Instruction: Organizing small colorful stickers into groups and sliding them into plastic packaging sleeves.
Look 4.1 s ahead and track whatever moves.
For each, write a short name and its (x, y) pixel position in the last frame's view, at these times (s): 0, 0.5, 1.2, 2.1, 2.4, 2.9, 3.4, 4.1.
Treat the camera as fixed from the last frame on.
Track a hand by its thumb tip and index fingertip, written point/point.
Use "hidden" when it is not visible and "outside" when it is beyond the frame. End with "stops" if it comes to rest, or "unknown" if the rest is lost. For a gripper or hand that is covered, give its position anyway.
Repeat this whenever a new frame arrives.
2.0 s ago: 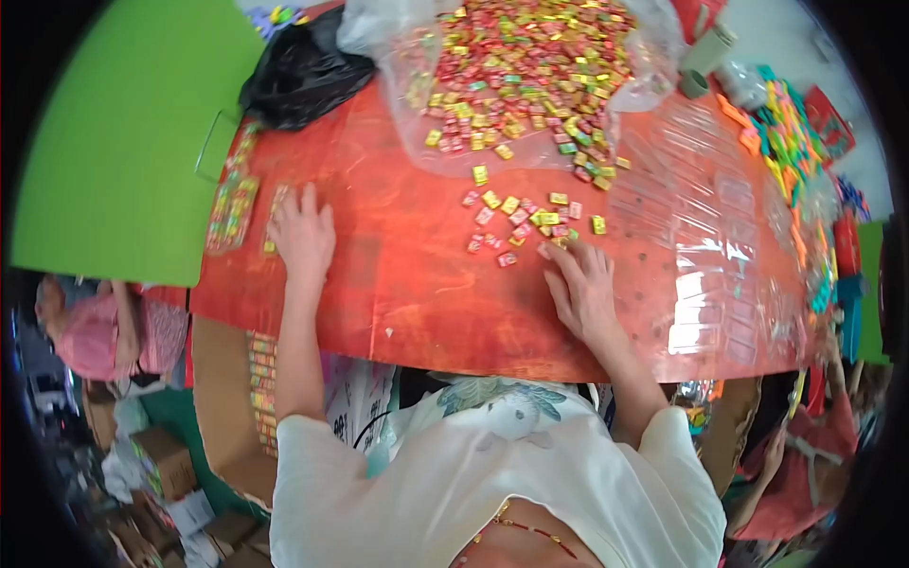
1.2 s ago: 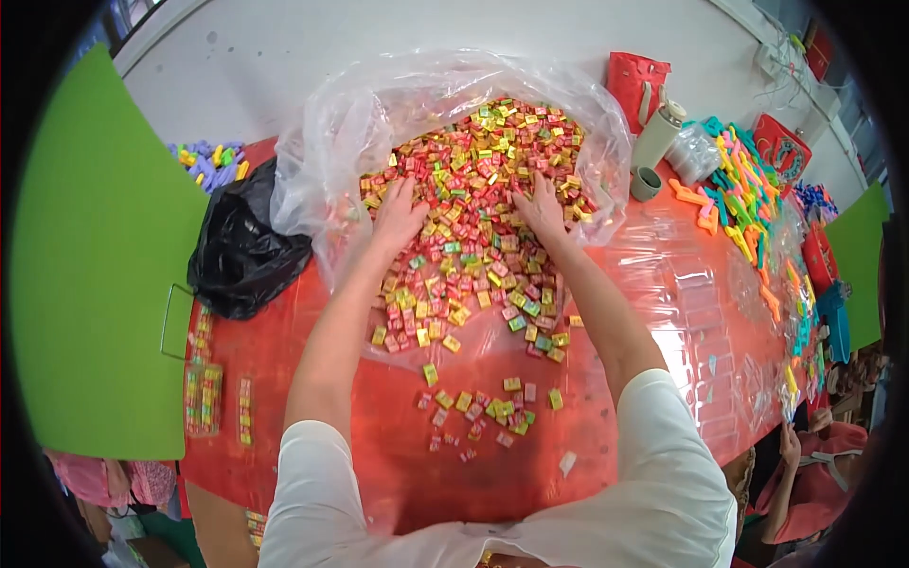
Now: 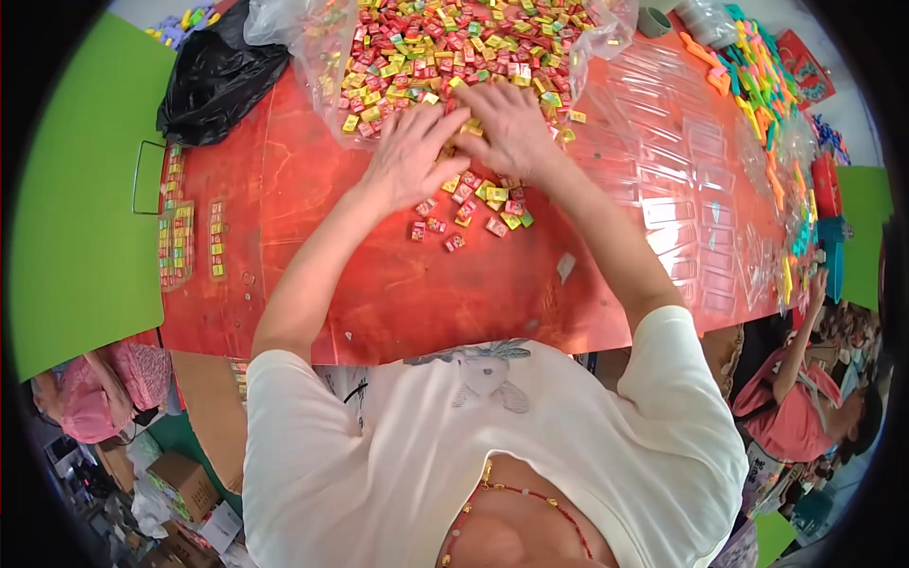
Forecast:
pile of small colorful stickers: (462, 64) (475, 73) (471, 103) (461, 130) stops
left hand: (464, 165)/(460, 111) (451, 212)/(441, 158) (519, 257)/(541, 215) (413, 254)/(415, 230) (428, 210)/(420, 195) (459, 248)/(453, 210) (443, 252)/(437, 235) (398, 186)/(383, 159)
right hand: (455, 138)/(461, 89) (493, 196)/(479, 149) (555, 239)/(566, 205) (502, 284)/(496, 259) (498, 220)/(503, 204) (500, 230)/(509, 216) (498, 239)/(504, 224) (494, 212)/(495, 201)

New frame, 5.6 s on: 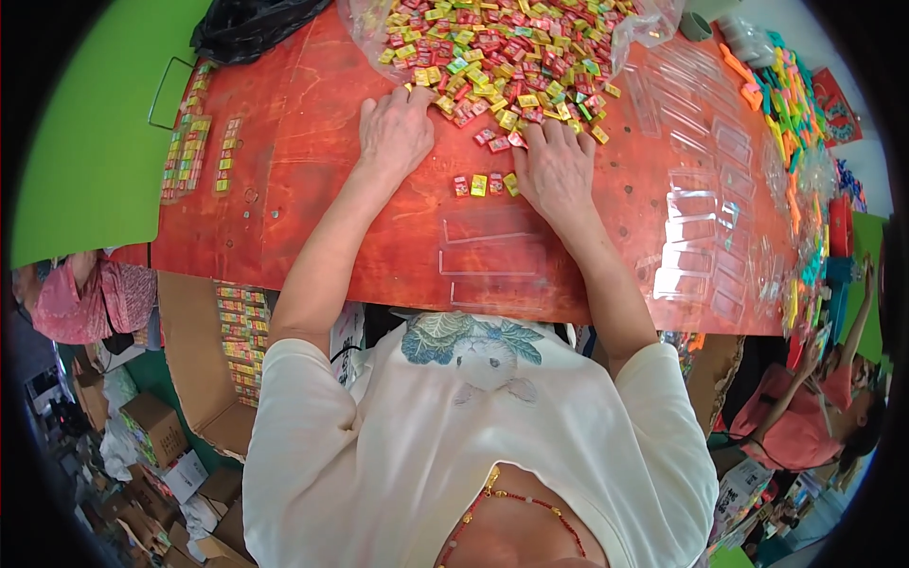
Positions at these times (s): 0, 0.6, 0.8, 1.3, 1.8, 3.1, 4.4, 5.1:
row of red, yellow and green stickers: (486, 185) (487, 183) (486, 182) (491, 182) (513, 180) (492, 187) (485, 184) (481, 211)
left hand: (420, 114)/(421, 100) (419, 186)/(421, 156) (433, 194)/(436, 168) (453, 204)/(459, 160) (498, 199)/(504, 159) (478, 201)/(488, 168) (454, 208)/(454, 165) (450, 229)/(457, 201)
right hand: (518, 149)/(529, 134) (531, 192)/(533, 168) (526, 189)/(530, 168) (573, 190)/(579, 170) (537, 186)/(544, 167) (510, 190)/(521, 183) (523, 192)/(520, 170) (509, 219)/(511, 201)

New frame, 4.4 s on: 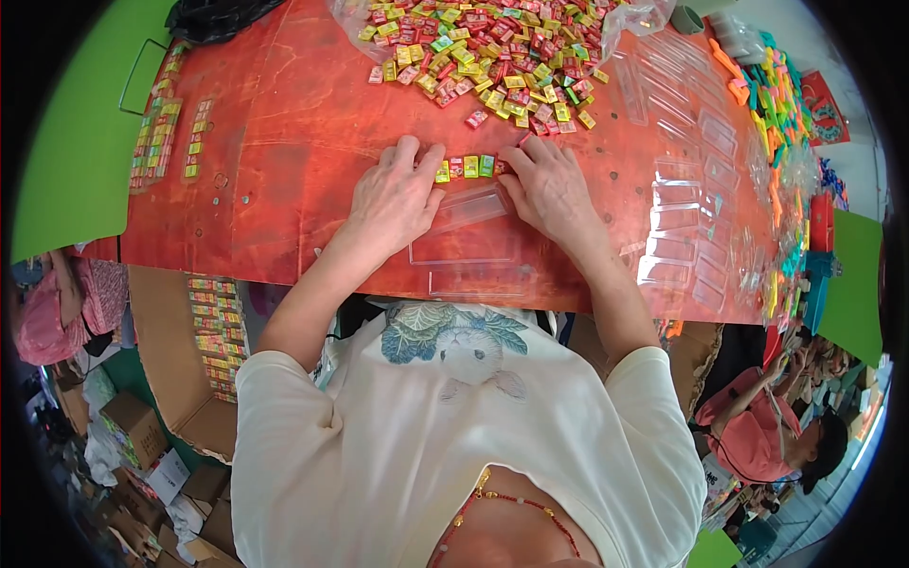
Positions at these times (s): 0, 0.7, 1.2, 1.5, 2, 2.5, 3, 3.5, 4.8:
clear plastic packaging sleeve: (466, 209) (465, 213) (453, 206) (434, 191) (424, 180) (413, 183) (398, 180) (380, 169) (196, 132)
clear plastic packaging sleeve: (463, 248) (463, 248) (463, 248) (463, 248) (463, 248) (463, 248) (463, 248) (463, 248) (483, 214)
row of red, yellow and green stickers: (469, 168) (465, 195) (457, 206) (437, 190) (430, 178) (417, 182) (398, 180) (383, 166) (196, 132)
left hand: (435, 192)/(436, 147) (431, 213)/(439, 184) (440, 251)/(442, 187) (423, 236)/(415, 172) (443, 218)/(450, 170) (426, 202)/(431, 167) (370, 204)/(366, 155) (374, 200)/(379, 160) (443, 224)/(462, 183)
right hand: (508, 177)/(506, 154) (494, 204)/(496, 185) (492, 218)/(486, 200) (489, 195)/(482, 174) (540, 144)/(547, 132) (493, 186)/(501, 173) (490, 178)/(492, 161) (498, 177)/(498, 157) (492, 212)/(502, 182)

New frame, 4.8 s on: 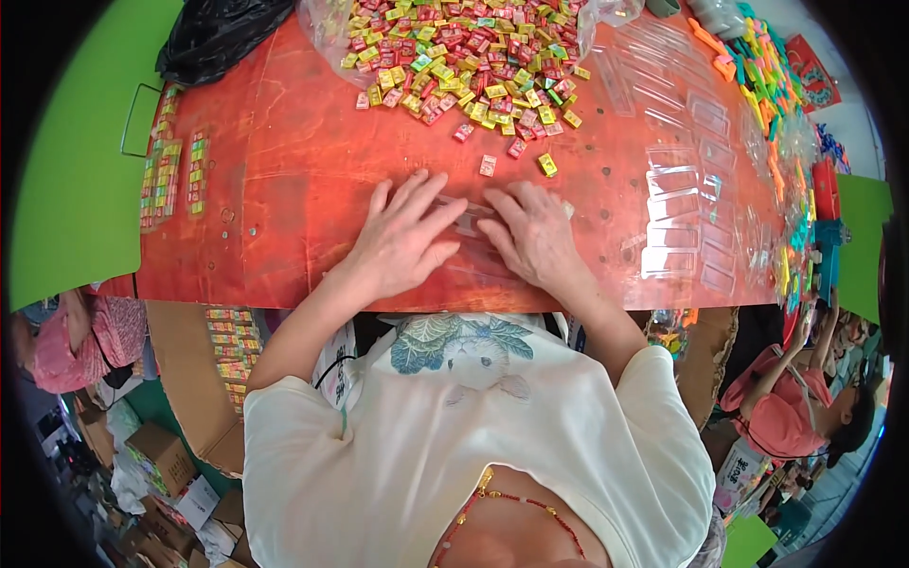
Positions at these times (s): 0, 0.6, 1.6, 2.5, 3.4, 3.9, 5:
clear plastic packaging sleeve: (476, 224) (458, 232) stops
row of red and yellow stickers: hidden (450, 163) (434, 184) (445, 191) (449, 182) (456, 177) (443, 187)
left hand: (441, 237)/(455, 196) (421, 173)/(434, 141) (421, 202)/(416, 174) (434, 205)/(429, 182) (441, 201)/(431, 181) (450, 193)/(443, 170) (405, 217)/(398, 172)
right hand: (488, 221)/(493, 190) (479, 170)/(469, 137) (457, 199)/(462, 176) (467, 193)/(477, 177) (464, 181)/(475, 170) (489, 170)/(472, 156) (503, 192)/(500, 169)

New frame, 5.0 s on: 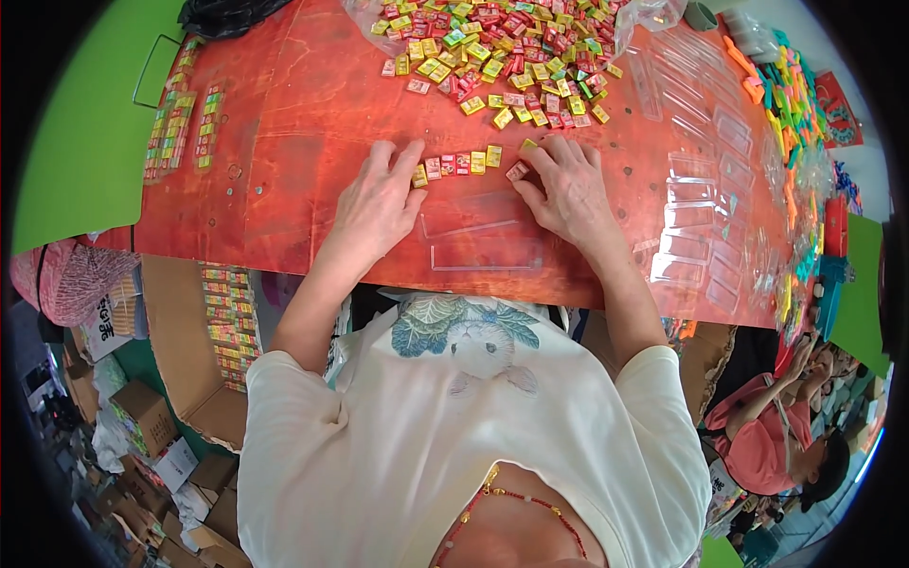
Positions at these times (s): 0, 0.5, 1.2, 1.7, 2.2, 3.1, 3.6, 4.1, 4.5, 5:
clear plastic packaging sleeve: (473, 216) (473, 216) (475, 221) (473, 216) (475, 216) (457, 215) (468, 208) (486, 202) (487, 200) (502, 184)
row of red and yellow stickers: (462, 165) (465, 163) (475, 215) (483, 214) (484, 210) (450, 217) (472, 208) (487, 202) (487, 202) (510, 181)
left hand: (419, 191)/(418, 144) (430, 183)/(430, 139) (457, 232)/(457, 199) (476, 253)/(478, 190) (485, 245)/(489, 201) (392, 178)/(426, 152) (468, 220)/(472, 180) (471, 225)/(476, 189) (470, 225)/(475, 189) (496, 209)/(498, 161)
right hand: (522, 177)/(522, 154) (507, 174)/(505, 145) (503, 215)/(497, 187) (505, 215)/(499, 188) (514, 217)/(514, 194) (500, 220)/(483, 201) (516, 207)/(503, 183) (534, 192)/(529, 171) (514, 212)/(507, 184) (524, 201)/(518, 173)

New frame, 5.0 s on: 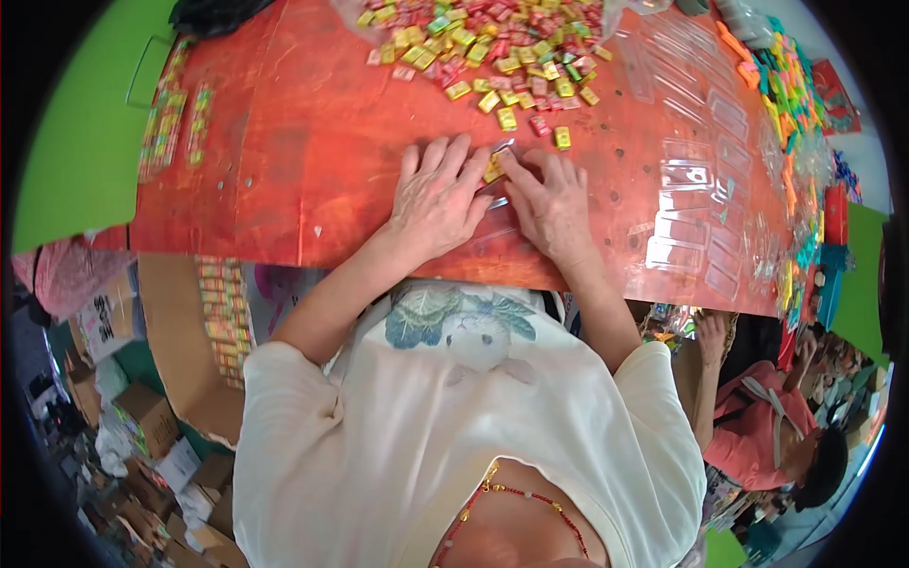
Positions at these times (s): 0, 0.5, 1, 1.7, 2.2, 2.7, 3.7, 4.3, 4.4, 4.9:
clear plastic packaging sleeve: (480, 172) (469, 164) (414, 127) (193, 104) (186, 130) stops
row of red and yellow stickers: (489, 169) (476, 163) (420, 123) (198, 97) (186, 130) stops
left hand: (479, 200)/(478, 152) (454, 195)/(457, 151) (425, 158)/(406, 115) (209, 107)/(199, 109) (384, 94)/(391, 53) (400, 162)/(412, 119) (412, 180)/(407, 151) (408, 143)/(401, 130) (400, 137)/(389, 133) (368, 176)/(351, 178)
right hand: (506, 191)/(499, 162) (493, 193)/(493, 164) (515, 176)/(511, 150) (532, 179)/(526, 158) (513, 139)/(520, 105) (502, 164)/(496, 136) (464, 196)/(468, 175) (466, 169)/(468, 160) (466, 173)/(471, 165) (445, 174)/(453, 160)

